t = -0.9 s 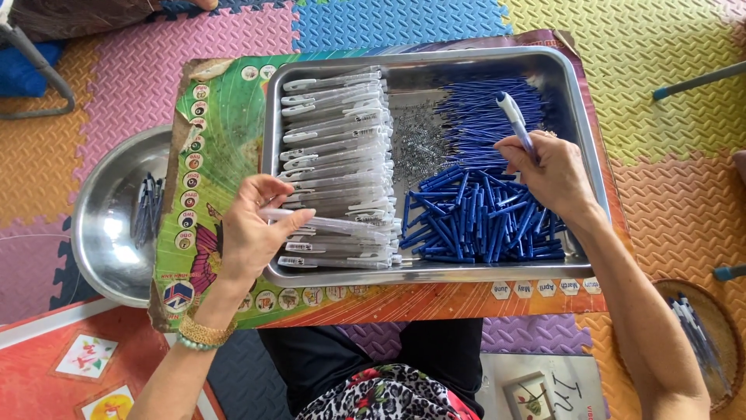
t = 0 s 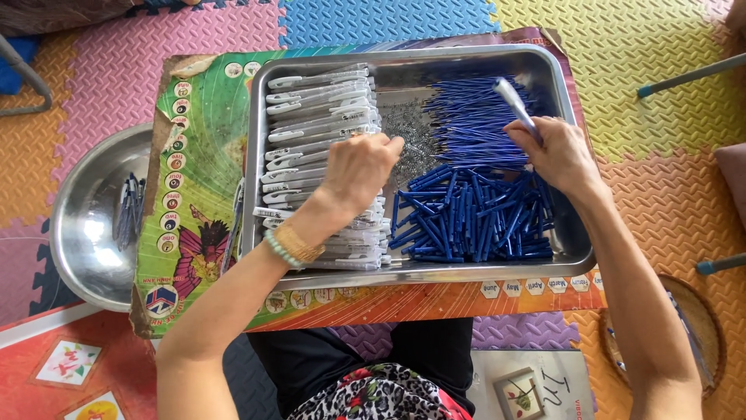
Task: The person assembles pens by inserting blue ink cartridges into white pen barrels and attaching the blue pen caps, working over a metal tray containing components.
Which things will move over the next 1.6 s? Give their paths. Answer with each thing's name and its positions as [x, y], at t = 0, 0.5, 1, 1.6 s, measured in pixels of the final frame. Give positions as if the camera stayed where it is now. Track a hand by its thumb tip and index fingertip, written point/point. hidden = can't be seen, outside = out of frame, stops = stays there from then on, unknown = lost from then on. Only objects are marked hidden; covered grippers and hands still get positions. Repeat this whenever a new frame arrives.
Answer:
assembled white pen with blue tip: [519, 110] [468, 135] [416, 169] [477, 139]
left hand: [383, 154]/[391, 153] [348, 182]/[353, 168] [317, 182]/[322, 174] [251, 213]/[252, 183]
right hand: [511, 133]/[510, 127] [462, 162]/[456, 154] [414, 195]/[409, 196] [451, 174]/[438, 186]

